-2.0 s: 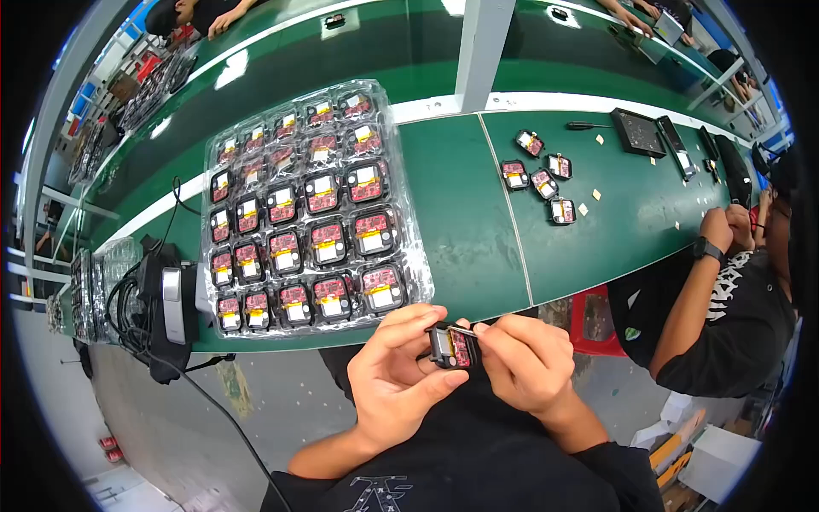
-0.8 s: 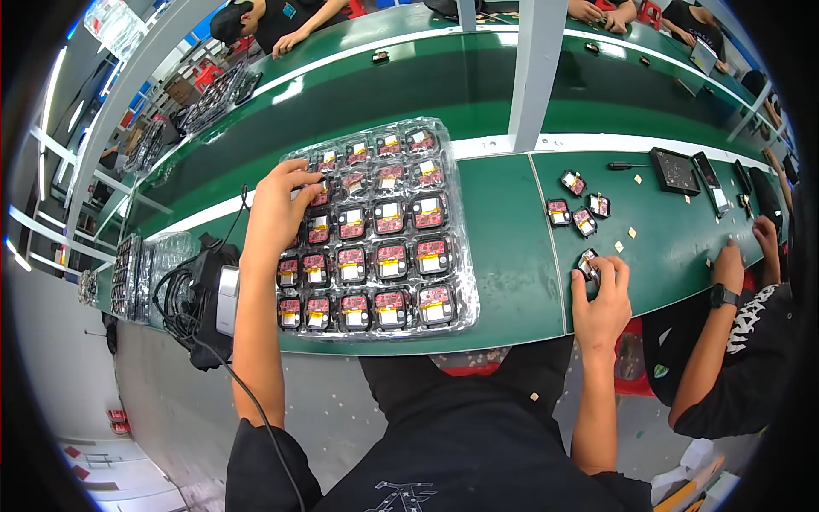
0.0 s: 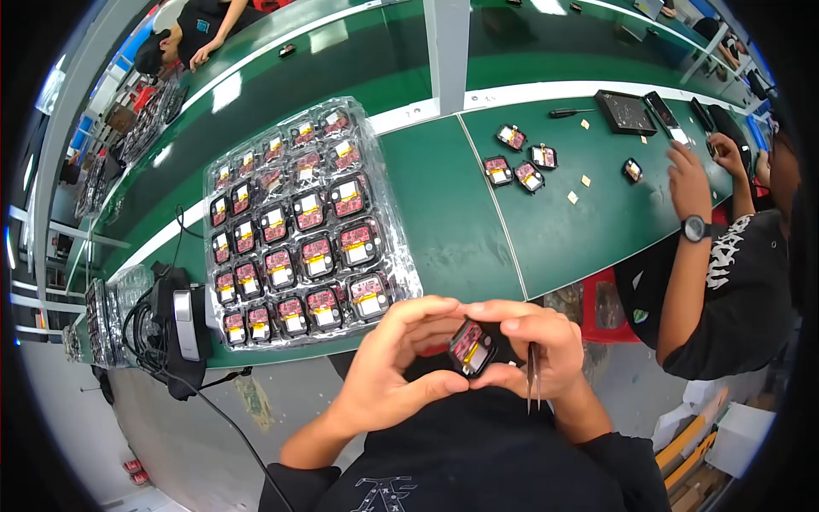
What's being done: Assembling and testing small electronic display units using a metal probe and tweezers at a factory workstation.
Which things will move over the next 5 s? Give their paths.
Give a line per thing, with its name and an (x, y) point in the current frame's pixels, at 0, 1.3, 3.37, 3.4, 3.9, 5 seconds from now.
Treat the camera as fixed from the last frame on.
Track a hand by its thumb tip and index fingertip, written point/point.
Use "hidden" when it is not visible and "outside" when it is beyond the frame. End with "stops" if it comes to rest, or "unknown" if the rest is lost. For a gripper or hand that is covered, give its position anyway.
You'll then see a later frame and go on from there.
black display unit with red circuit board: (471, 348) (430, 337) (279, 183) stops
black display unit with red circuit board: (529, 177) (529, 177) (523, 209) (523, 209) (467, 319) (435, 335)
metal tweezers: (534, 374) (457, 323) (530, 226) (530, 225) (525, 346) (474, 328)
left hand: (460, 387)/(446, 297) (437, 368)/(414, 300) (273, 178)/(269, 171) (271, 178)/(267, 170) (427, 314)/(445, 292) (461, 374)/(434, 311)
right hand: (473, 379)/(505, 314) (471, 329)/(474, 318) (521, 223)/(539, 220) (521, 225)/(539, 220) (477, 340)/(494, 305) (478, 331)/(483, 318)

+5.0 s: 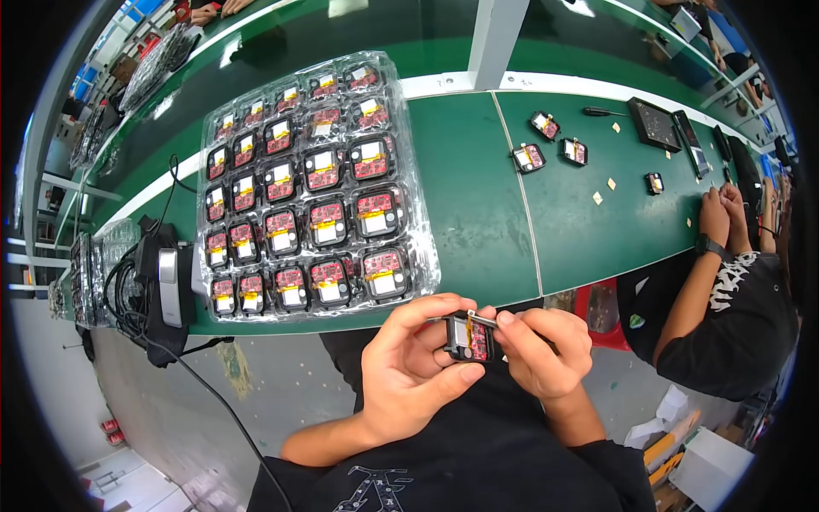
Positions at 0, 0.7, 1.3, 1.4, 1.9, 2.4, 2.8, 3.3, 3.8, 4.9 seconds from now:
black display unit with red circuit board: (470, 338) (483, 347) (473, 335) (468, 334) (420, 346) (421, 345) (385, 355) (389, 402) hidden hidden
black display unit with red circuit board: (529, 157) (529, 157) (529, 157) (529, 157) (529, 157) (529, 157) (529, 157) (529, 157) hidden (528, 182)
metal tweezers: (490, 323) (502, 312) (506, 322) (504, 324) (528, 248) (537, 237) (544, 238) (532, 324) (392, 254) hidden
left hand: (475, 373)/(453, 302) (484, 379)/(467, 305) (477, 367)/(455, 289) (466, 357)/(450, 284) (408, 377)/(394, 301) (427, 391)/(397, 321) (415, 416)/(360, 354) (435, 416)/(396, 388) (396, 394)/(321, 401) (386, 405)/(375, 392)
right hand: (491, 325)/(504, 314) (505, 316)/(519, 306) (499, 329)/(515, 314) (502, 325)/(517, 310) (530, 253)/(534, 239) (537, 243)/(539, 226) (543, 242)/(544, 225) (532, 321)/(525, 307) (378, 221)/(346, 190) (524, 201)/(538, 177)

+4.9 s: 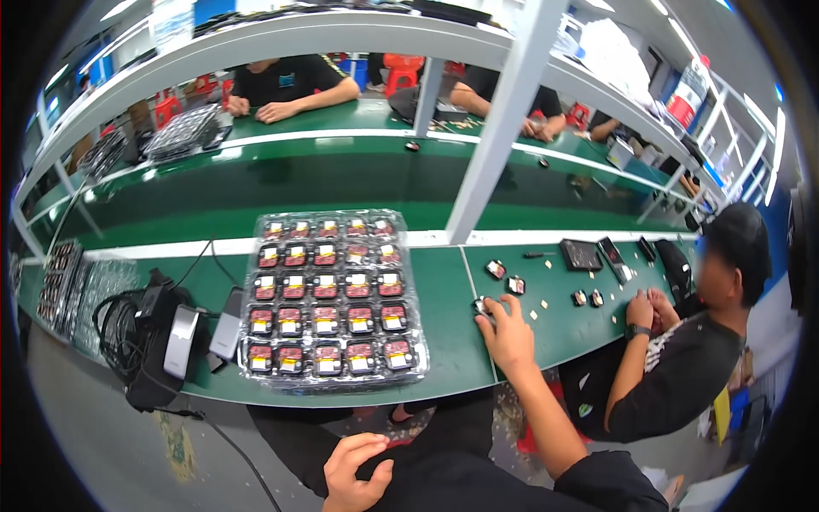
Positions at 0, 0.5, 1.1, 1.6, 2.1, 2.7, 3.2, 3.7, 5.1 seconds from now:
black display unit with red circuit board: (484, 307) (479, 375) (427, 399) (406, 401) stops
metal tweezers: hidden hidden (457, 410) (428, 388) (427, 392) (427, 392) (427, 393) (425, 393) (419, 398)
left hand: (388, 458)/(383, 442) (451, 432)/(444, 411) (441, 416)/(418, 376) (431, 421)/(397, 372) (431, 423)/(400, 375) (429, 420)/(401, 374) (428, 420)/(398, 371) (427, 419)/(397, 372) (425, 423)/(389, 372)
right hand: (481, 320)/(491, 303) (475, 385)/(481, 370) (440, 424)/(433, 394) (438, 397)/(438, 377) (435, 398)/(435, 385) (435, 396)/(435, 387) (435, 398)/(434, 385) (435, 397)/(431, 385) (429, 406)/(424, 391)

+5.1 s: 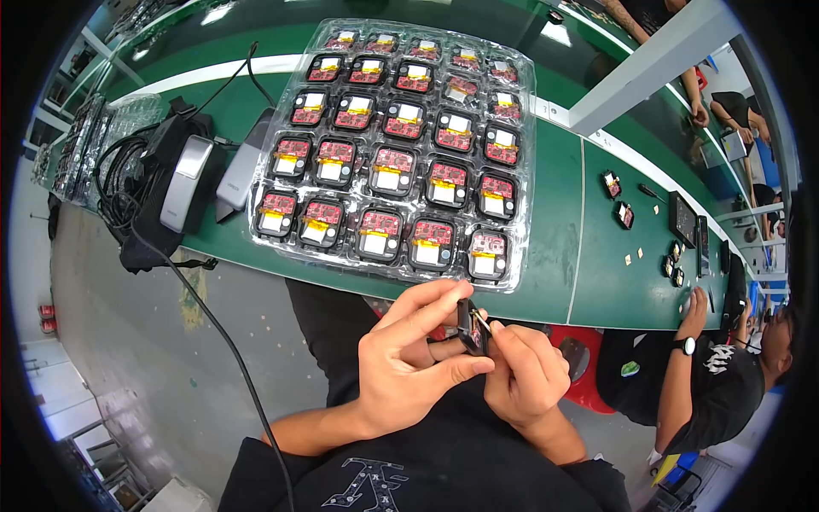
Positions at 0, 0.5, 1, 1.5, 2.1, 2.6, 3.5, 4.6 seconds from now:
black display unit with red circuit board: (472, 328) (465, 339) (469, 345) (473, 338) stops
metal tweezers: (485, 324) (503, 332) (498, 334) (492, 327) (503, 324) (495, 323) (503, 326) (497, 326)
left hand: (485, 368)/(463, 282) (476, 386)/(470, 301) (477, 387)/(473, 307) (484, 380)/(474, 302) (496, 373)/(473, 291) (497, 368)/(464, 288) (495, 369)/(471, 293) (496, 381)/(466, 295)
right hand: (492, 338)/(498, 321) (505, 339)/(515, 322) (503, 339)/(512, 325) (503, 337)/(507, 323) (507, 331)/(518, 318) (505, 332)/(510, 318) (508, 335)/(516, 319) (504, 336)/(509, 324)

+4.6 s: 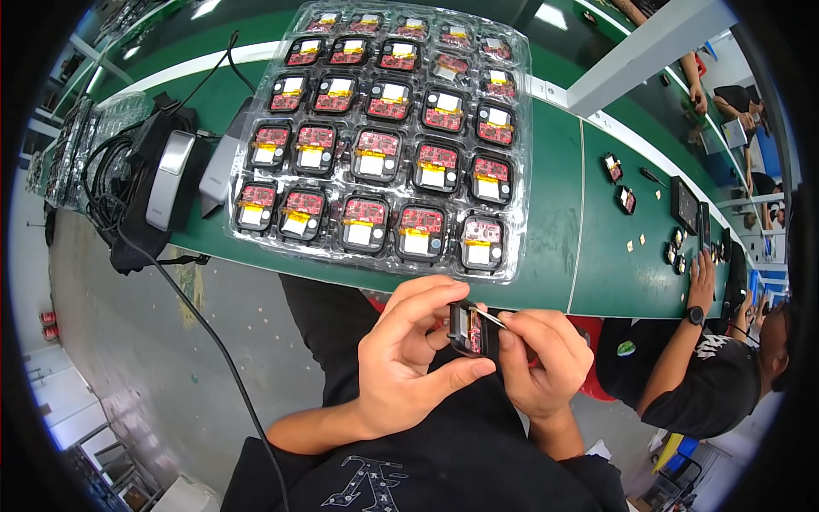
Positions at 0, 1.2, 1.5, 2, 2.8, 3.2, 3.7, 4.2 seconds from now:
black display unit with red circuit board: (468, 329) (472, 331) (469, 329) (475, 341) stops
metal tweezers: (493, 319) (496, 323) (488, 321) (529, 340) (527, 346) (519, 349) stops
left hand: (492, 379)/(459, 287) (489, 369)/(470, 285) (488, 370)/(461, 285) (479, 378)/(478, 295) (479, 382)/(490, 307) stops
right hand: (501, 330)/(506, 317) (503, 332)/(509, 319) (495, 332)/(503, 318) (492, 343)/(504, 304) (490, 347)/(493, 332) (482, 349)/(489, 328) (489, 349)/(489, 327) (491, 344)/(495, 332)

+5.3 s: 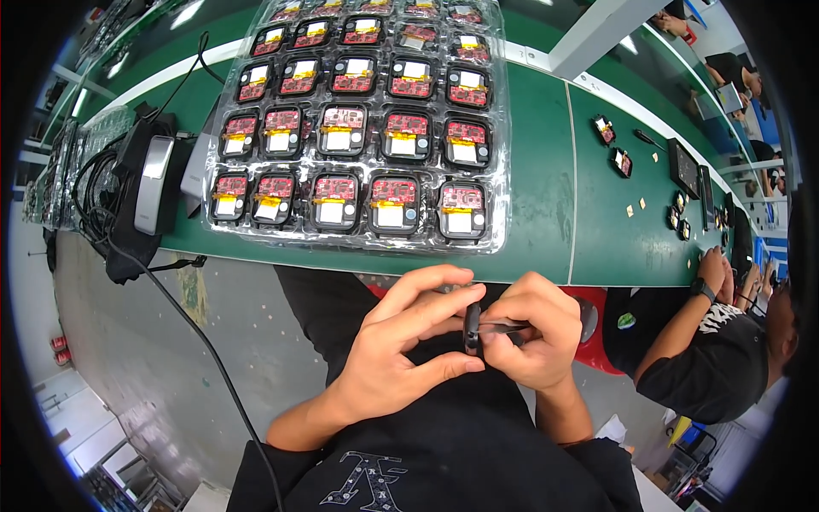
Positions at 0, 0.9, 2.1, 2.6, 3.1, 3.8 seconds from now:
black display unit with red circuit board: (473, 329) (472, 329) (445, 340) (438, 319) stops
metal tweezers: (507, 329) (502, 321) (523, 328) (474, 314) stops
left hand: (476, 362)/(481, 289) (475, 362)/(479, 292) (461, 388)/(448, 298) (458, 369)/(427, 272) (460, 369)/(432, 275) (461, 365)/(438, 279)

